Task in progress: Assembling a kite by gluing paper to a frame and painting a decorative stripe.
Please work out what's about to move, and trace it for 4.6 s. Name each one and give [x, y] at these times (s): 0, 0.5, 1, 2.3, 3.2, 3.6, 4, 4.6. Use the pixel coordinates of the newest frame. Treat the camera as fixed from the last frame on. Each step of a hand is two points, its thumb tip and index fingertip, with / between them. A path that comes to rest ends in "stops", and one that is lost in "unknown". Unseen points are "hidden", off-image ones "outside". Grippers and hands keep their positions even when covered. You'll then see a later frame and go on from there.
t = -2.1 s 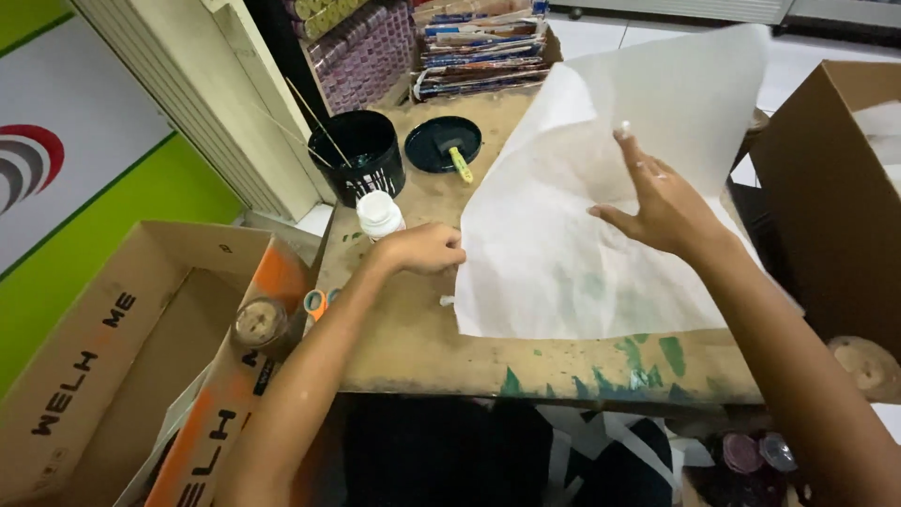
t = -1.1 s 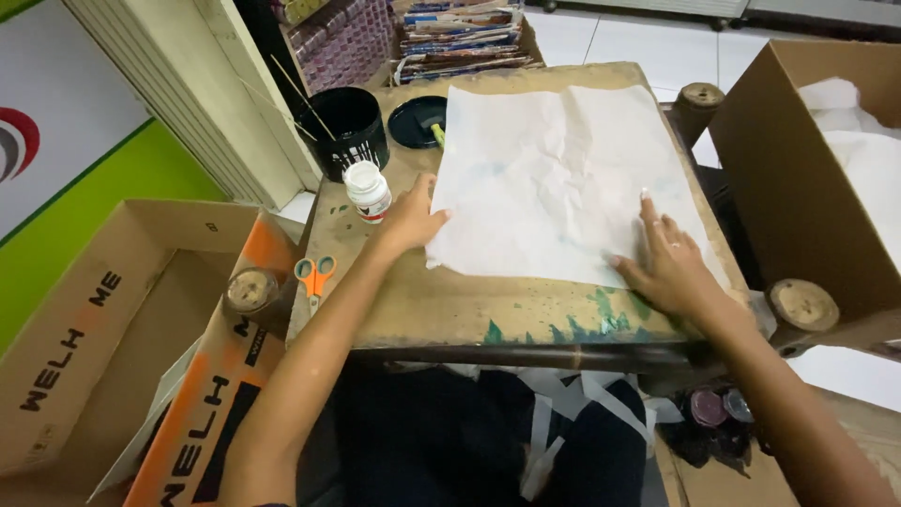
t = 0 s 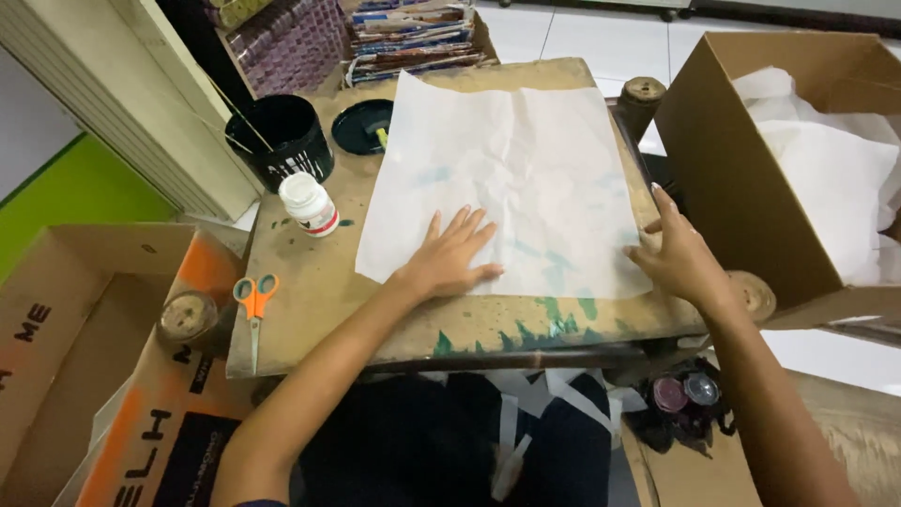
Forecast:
white paper sheet: [500, 190] [517, 205] [503, 224] [497, 215] [497, 218] [487, 226] stops
left hand: [505, 268]/[493, 227] [501, 268]/[495, 223] [473, 283]/[473, 238] [398, 224]/[384, 192] [435, 239]/[421, 198] [426, 237]/[413, 195] [443, 216]/[423, 181] [439, 210]/[417, 179]
right hand: [630, 252]/[658, 192] [649, 289]/[660, 214] [574, 254]/[585, 196] [506, 208]/[509, 164] [515, 198]/[514, 156] [515, 195]/[515, 154] [513, 195]/[509, 159] [517, 197]/[518, 162]

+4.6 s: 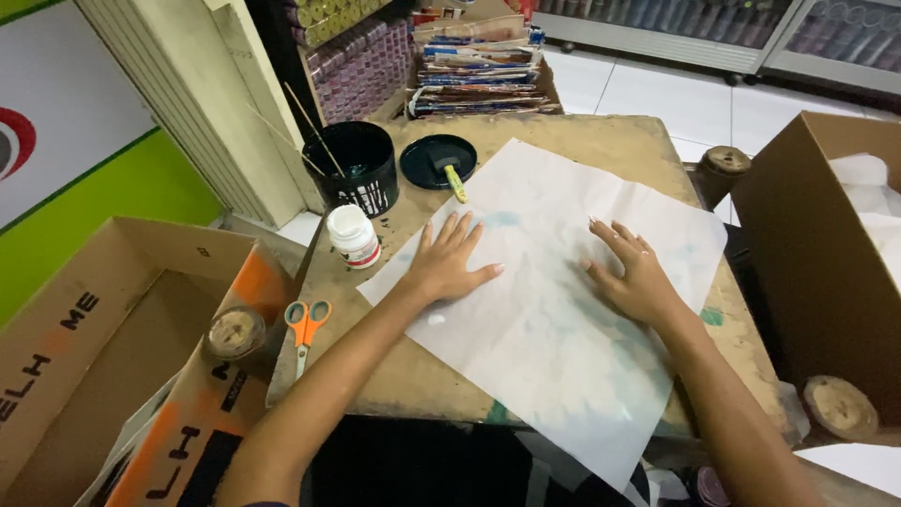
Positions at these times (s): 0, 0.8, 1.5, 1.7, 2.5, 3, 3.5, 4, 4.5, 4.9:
white paper sheet: [549, 289] [545, 287] [549, 286] [549, 286] [547, 289] [547, 287] [553, 284] [556, 280] [559, 269] [565, 266]
left hand: [501, 266]/[478, 228] [497, 265]/[478, 227] [451, 253]/[431, 219] [467, 263]/[449, 225] [482, 284]/[466, 242] [493, 281]/[479, 238] [496, 272]/[484, 229] [499, 275]/[485, 231] [512, 280]/[492, 237] [516, 273]/[497, 230]
right hand: [586, 265]/[589, 227] [579, 267]/[588, 224] [556, 288]/[560, 239] [558, 287]/[562, 239] [579, 278]/[582, 228] [589, 282]/[595, 234] [595, 278]/[608, 235] [607, 252]/[617, 214] [605, 245]/[623, 207] [589, 271]/[598, 228]

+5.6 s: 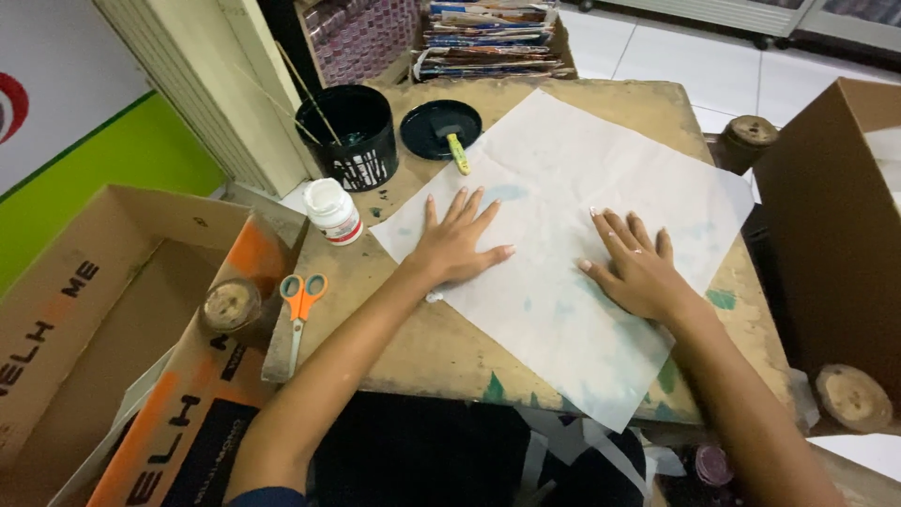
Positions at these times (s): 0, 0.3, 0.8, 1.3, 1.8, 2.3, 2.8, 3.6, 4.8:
left hand: [510, 248]/[496, 206] [492, 234]/[488, 198] [517, 204]/[511, 209] [791, 251]/[764, 250] outside outside outside outside outside
right hand: [586, 263]/[594, 215] [597, 254]/[606, 206] [650, 253]/[662, 206] outside outside outside outside outside outside

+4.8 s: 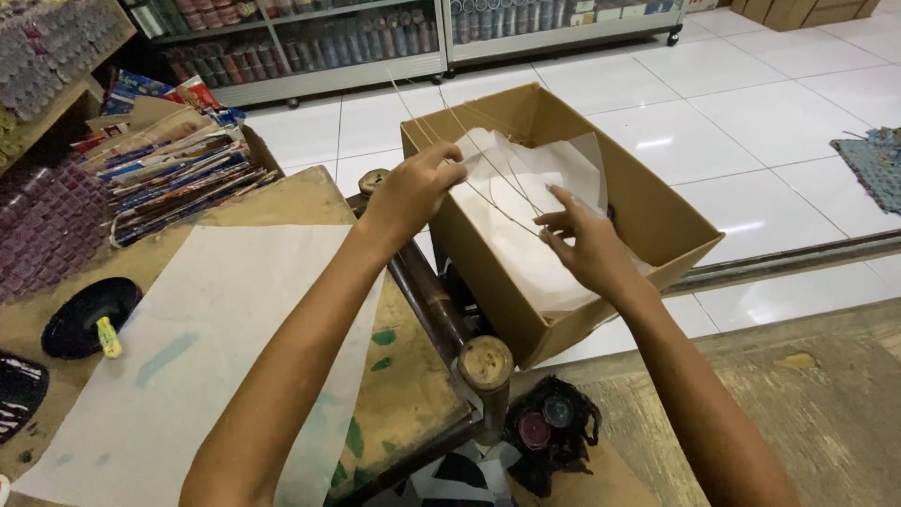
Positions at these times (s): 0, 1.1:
thin bamboo kite frame: [493, 183] [394, 179]
left hand: [456, 174]/[460, 174] [315, 127]/[318, 132]
right hand: [548, 237]/[551, 182] [449, 228]/[457, 167]

